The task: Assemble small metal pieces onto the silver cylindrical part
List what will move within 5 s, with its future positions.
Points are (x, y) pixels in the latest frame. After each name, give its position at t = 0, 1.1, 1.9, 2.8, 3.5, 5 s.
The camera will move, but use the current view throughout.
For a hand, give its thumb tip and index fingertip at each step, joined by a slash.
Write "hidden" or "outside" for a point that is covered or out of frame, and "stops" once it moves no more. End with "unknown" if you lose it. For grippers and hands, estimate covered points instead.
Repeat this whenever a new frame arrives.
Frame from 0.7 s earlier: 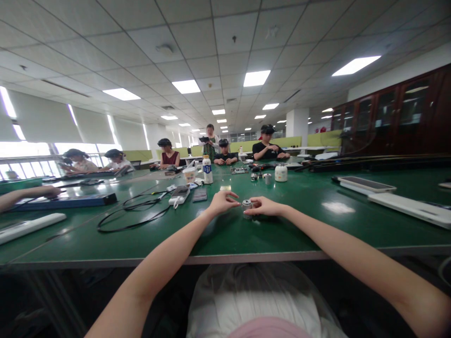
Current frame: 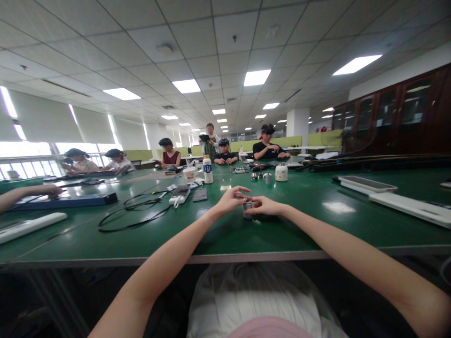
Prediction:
left hand: (248, 202)/(250, 192) (243, 200)/(241, 194) (249, 198)/(248, 192) (250, 199)/(248, 192) (241, 192)/(238, 187) (249, 200)/(249, 193)

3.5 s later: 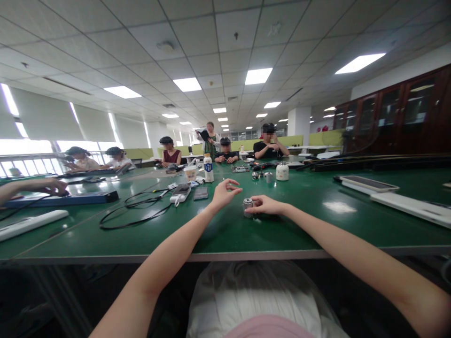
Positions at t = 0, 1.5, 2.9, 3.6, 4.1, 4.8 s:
left hand: (242, 191)/(239, 186) (250, 199)/(250, 192) (251, 198)/(250, 191) (250, 200)/(249, 191) (240, 204)/(238, 198) (250, 198)/(247, 189)

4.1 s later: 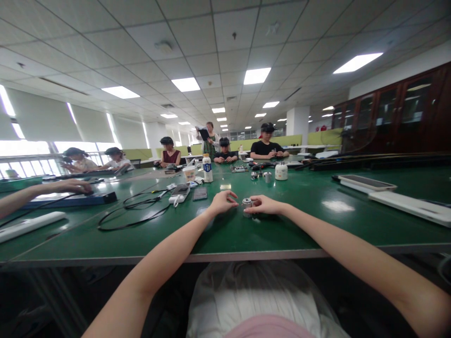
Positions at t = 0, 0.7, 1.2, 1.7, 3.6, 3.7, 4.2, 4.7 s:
left hand: (239, 204)/(237, 198) (249, 197)/(245, 189) (250, 197)/(247, 190) (248, 199)/(250, 192) (237, 208)/(235, 205) (238, 204)/(235, 203) (248, 197)/(248, 198) (249, 199)/(250, 193)

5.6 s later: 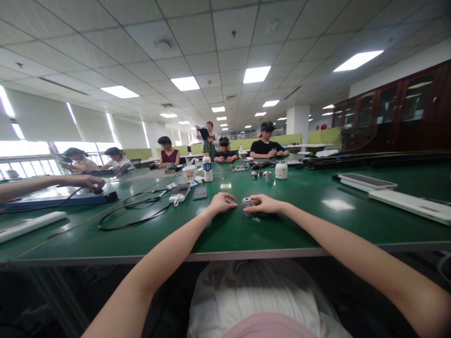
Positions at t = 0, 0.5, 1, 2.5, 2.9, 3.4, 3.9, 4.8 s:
left hand: (238, 207)/(236, 201) (245, 192)/(242, 187) (250, 196)/(247, 189) (241, 204)/(239, 196) (242, 203)/(241, 197) (249, 199)/(249, 192) (246, 197)/(247, 189) (240, 200)/(238, 193)

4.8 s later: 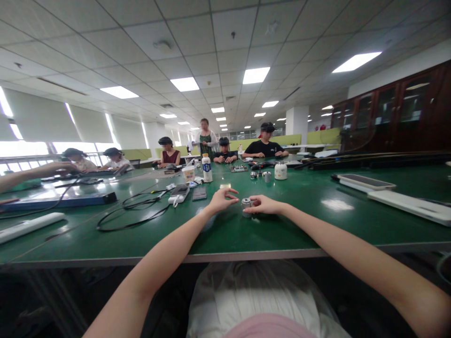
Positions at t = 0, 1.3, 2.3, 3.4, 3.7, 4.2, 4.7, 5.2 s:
left hand: (240, 201)/(237, 194) (247, 193)/(242, 186) (249, 198)/(246, 189) (241, 196)/(237, 190) (237, 206)/(235, 199) (250, 199)/(248, 190) (249, 199)/(248, 190) (247, 197)/(248, 191)

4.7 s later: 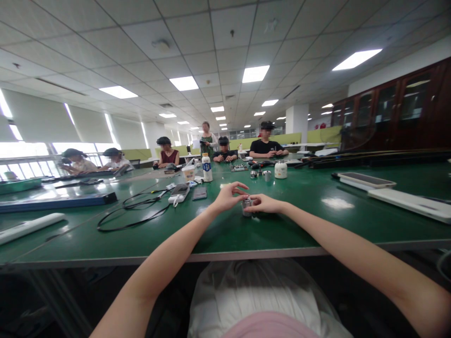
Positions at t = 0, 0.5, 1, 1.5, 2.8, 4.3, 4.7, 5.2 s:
left hand: (249, 198)/(248, 189) (248, 196)/(249, 190) (245, 192)/(244, 186) (239, 196)/(233, 193) (244, 201)/(247, 188) (250, 213)/(250, 202) stops
right hand: (246, 211)/(242, 205) (246, 211)/(243, 205) (246, 211)/(245, 207) (246, 211)/(245, 207) (252, 205)/(245, 197) (248, 189)/(249, 182) (260, 206)/(256, 199) (247, 198)/(245, 191)

